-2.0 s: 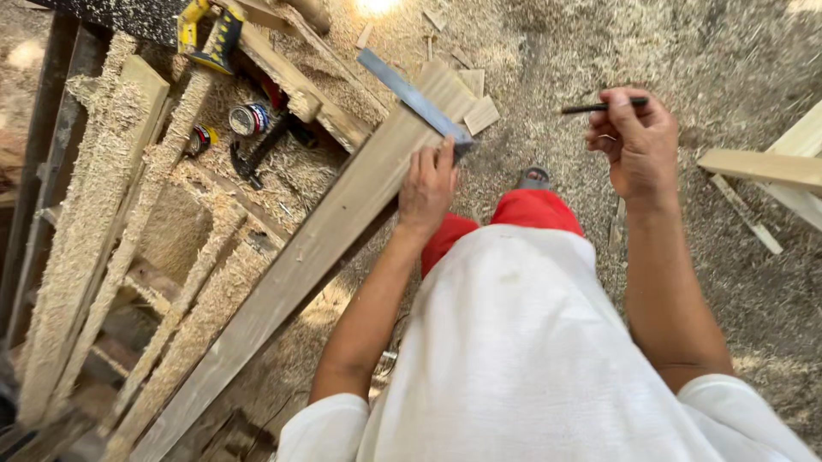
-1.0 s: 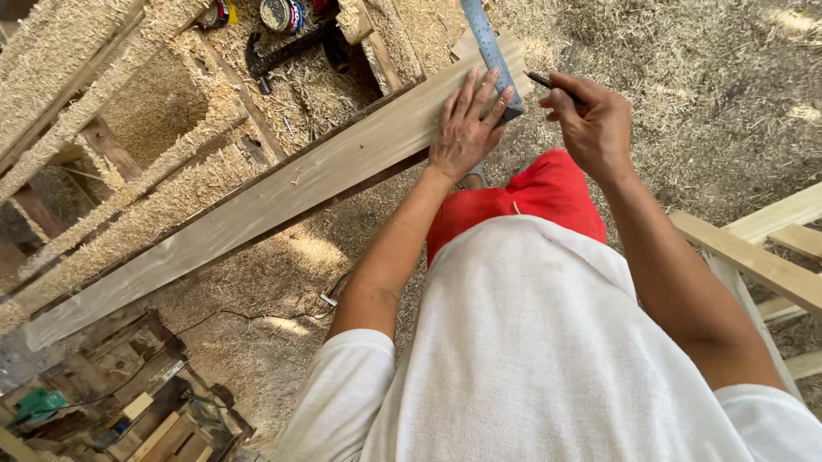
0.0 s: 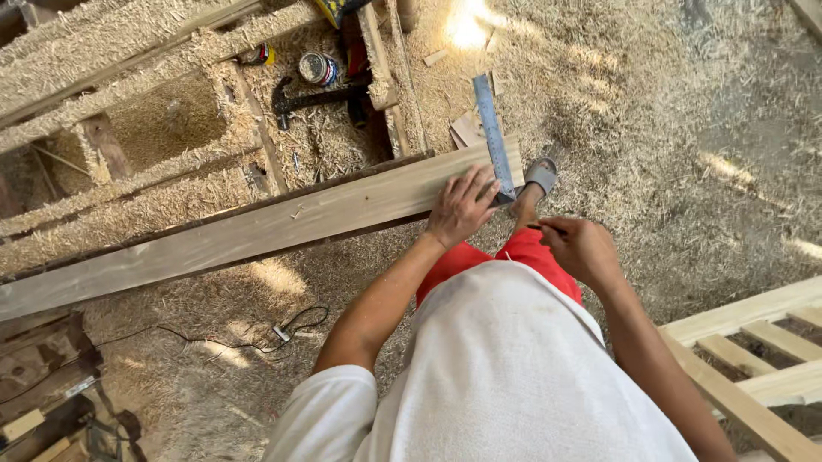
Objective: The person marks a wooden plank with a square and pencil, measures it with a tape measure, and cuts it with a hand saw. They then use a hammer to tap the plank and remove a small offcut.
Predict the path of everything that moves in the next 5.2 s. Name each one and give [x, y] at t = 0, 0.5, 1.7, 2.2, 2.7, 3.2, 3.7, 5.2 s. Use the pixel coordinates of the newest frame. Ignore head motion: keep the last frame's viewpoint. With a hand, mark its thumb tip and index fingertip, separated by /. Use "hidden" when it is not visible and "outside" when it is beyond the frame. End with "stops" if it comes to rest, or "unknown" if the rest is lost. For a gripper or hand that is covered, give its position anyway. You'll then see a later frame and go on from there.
long pale wooden plank: [263, 231] [263, 231] [263, 231] [263, 231] [245, 244] [253, 237] [265, 236] [274, 231]
metal try square: [495, 141] [329, 134] [319, 164] stops
black pencil: [548, 230] [570, 235] hidden hidden hidden hidden hidden hidden
hand saw with yellow handle: [334, 8] hidden outside [404, 70] [550, 186] [530, 248] [548, 268] [545, 240]
left hand: [492, 211]/[497, 182] [366, 162]/[350, 153] [419, 333]/[429, 344] [481, 359]/[484, 362] [377, 204]/[363, 193] [492, 133]/[470, 165] [490, 130]/[472, 156] [497, 129]/[475, 150]
right hand: [541, 229]/[537, 221] [573, 233]/[568, 228] [336, 41]/[315, 16] unknown

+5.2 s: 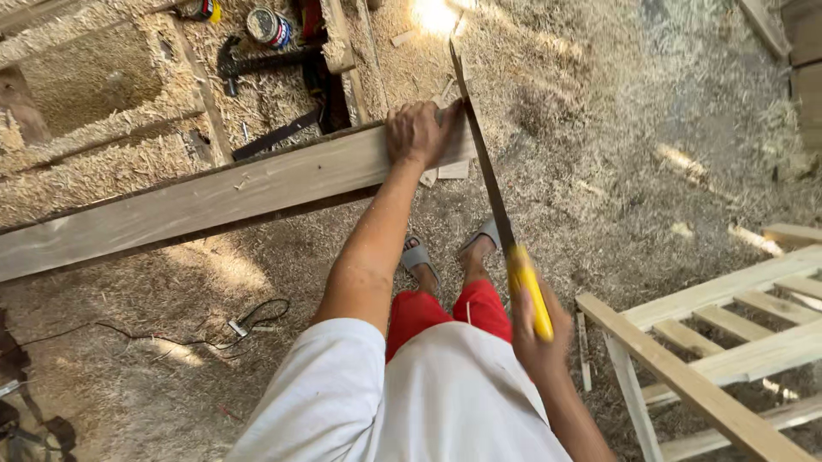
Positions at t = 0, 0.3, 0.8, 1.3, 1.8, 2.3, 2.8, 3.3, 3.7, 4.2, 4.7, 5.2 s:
long pale wooden plank: [212, 200] [214, 203] [222, 204] [222, 201] [224, 196] [226, 201] [227, 201] [236, 202] [245, 202] [252, 200] [272, 201] [279, 199]
hand saw with yellow handle: [498, 212] [482, 159] [465, 89] [471, 102] [490, 184] [505, 241] [503, 242] [489, 192] [467, 100] [481, 158] [502, 252] [508, 289]
right hand: [522, 283]/[524, 260] [497, 222]/[499, 209] [478, 150]/[487, 146] [485, 170]/[492, 163] [511, 252]/[516, 230] [530, 338]/[538, 310] [529, 340]/[537, 310] [501, 268]/[509, 243] [474, 147]/[477, 145] [490, 222]/[498, 196] [514, 331]/[525, 301] [515, 356]/[530, 323]

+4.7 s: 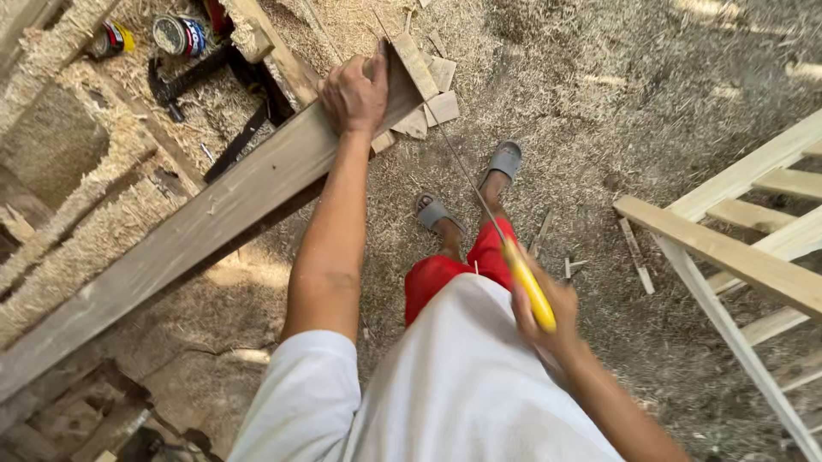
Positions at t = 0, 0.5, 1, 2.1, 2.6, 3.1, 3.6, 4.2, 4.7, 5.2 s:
long pale wooden plank: [205, 225] [209, 219] [204, 219] [194, 230] [200, 236] [220, 233] [202, 243] [214, 238] [209, 236] [224, 233]
hand saw with yellow handle: [478, 195] [499, 231] [457, 162] [490, 217] [474, 198] [406, 81] [385, 34] [386, 45] [428, 102] [492, 237]
left hand: [383, 48]/[370, 76] [380, 35]/[364, 75] [379, 35]/[369, 75] [381, 43]/[373, 86] [381, 84]/[367, 113] [382, 78]/[371, 112] [383, 81]/[369, 108] [389, 76]/[367, 99] [386, 74]/[376, 106] [385, 73]/[380, 103]
right hand: [513, 276]/[517, 241] [523, 300]/[530, 261] [480, 236]/[490, 196] [518, 300]/[528, 259] [497, 295]/[511, 247] [415, 164]/[428, 123] [366, 41]/[397, 46] [375, 57]/[393, 33] [428, 154]/[441, 117] [512, 324]/[527, 285]

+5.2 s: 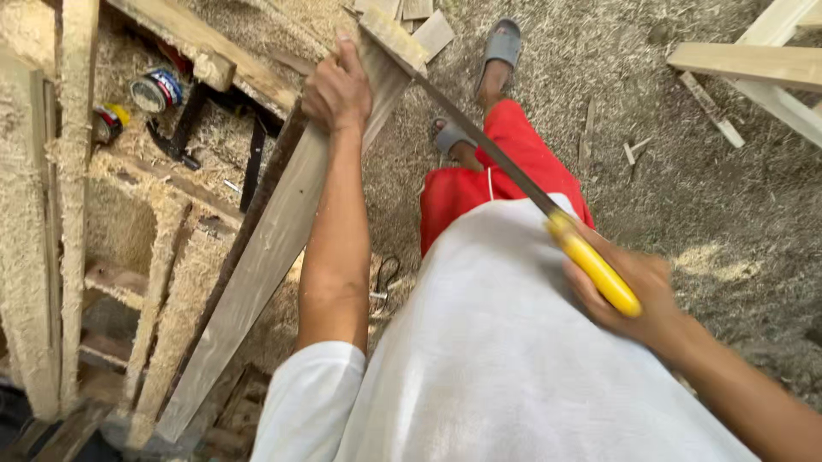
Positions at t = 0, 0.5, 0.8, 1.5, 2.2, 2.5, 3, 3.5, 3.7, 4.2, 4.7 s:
hand saw with yellow handle: [511, 173] [506, 168] [348, 25] [329, 5] [366, 41] [472, 134] [518, 183] [457, 120] [498, 157] [520, 178] [442, 101]
left hand: [342, 36]/[353, 69] [337, 23]/[344, 68] [352, 41]/[344, 70] [346, 25]/[321, 52] [335, 15]/[338, 59] [344, 30]/[349, 75] [337, 29]/[345, 74] [334, 24]/[342, 65] [339, 30]/[348, 69] [336, 27]/[345, 67] [336, 22]/[343, 61]
right hand: [561, 257]/[564, 212] [558, 259]/[558, 209] [347, 62]/[348, 17] [338, 52]/[341, 8] [386, 103]/[385, 53] [520, 224]/[515, 171] [575, 273]/[575, 226] [499, 202]/[505, 160] [544, 240]/[547, 186] [584, 273]/[580, 225] [481, 184]/[482, 132]

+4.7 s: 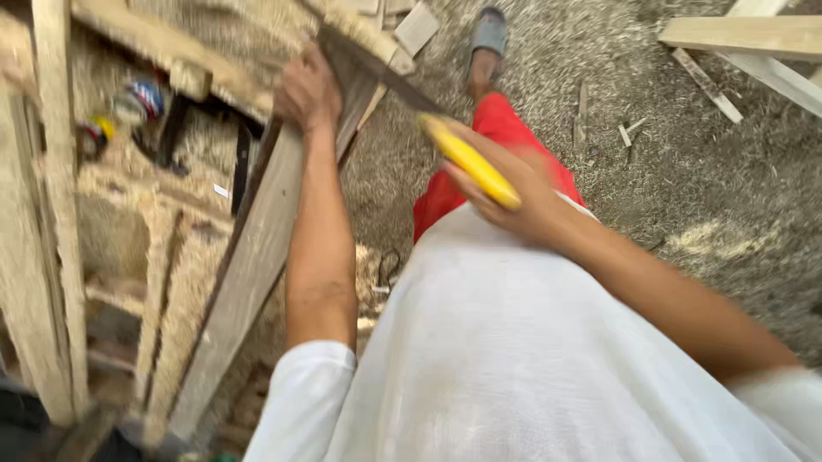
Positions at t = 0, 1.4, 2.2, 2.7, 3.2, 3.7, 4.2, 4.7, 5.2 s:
hand saw with yellow handle: [411, 100] [504, 174] [362, 55] [494, 166] [491, 163] [379, 84] [311, 27] [371, 64] [472, 151]
left hand: [307, 23]/[319, 62] [307, 28]/[317, 67] [307, 12]/[317, 56] [308, 32]/[320, 68] [304, 29]/[316, 75] [305, 27]/[322, 63] [309, 30]/[293, 46] [307, 37]/[310, 61] [304, 40]/[316, 78]
right hand: [456, 180]/[452, 129] [554, 264]/[553, 215] [381, 107]/[400, 100] [534, 237]/[534, 186] [546, 248]/[543, 205] [434, 159]/[424, 107] [353, 91]/[346, 30] [397, 106]/[392, 88] [516, 217]/[502, 170]

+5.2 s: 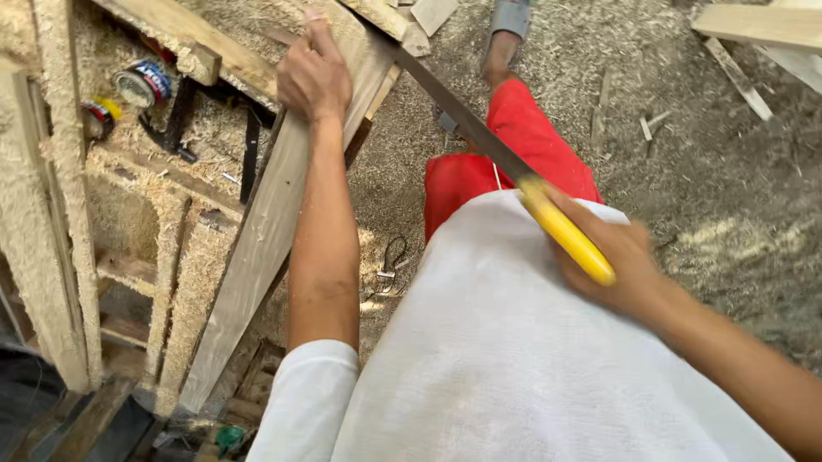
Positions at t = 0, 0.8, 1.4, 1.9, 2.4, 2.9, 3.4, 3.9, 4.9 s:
long pale wooden plank: [263, 234] [266, 231] [193, 326] [115, 401] [115, 401] [261, 436] outside [376, 400] [368, 434]
hand saw with yellow handle: [491, 148] [394, 55] [643, 34] outside [38, 49] hidden hidden hidden hidden
left hand: [315, 19]/[327, 60] [306, 18]/[321, 62] [377, 113]/[372, 111] [443, 198]/[465, 212] [477, 146]/[504, 141] [431, 123]/[448, 107] [525, 224]/[532, 226] [567, 246]/[574, 259] [541, 341]/[564, 332]
right hand: [533, 217]/[522, 169] [411, 101]/[393, 51] [654, 96]/[659, 96] [140, 22]/outside [209, 84]/[230, 50] [352, 129]/[366, 75] [485, 257]/[501, 234] [370, 266]/[386, 253] [323, 380]/[335, 353]

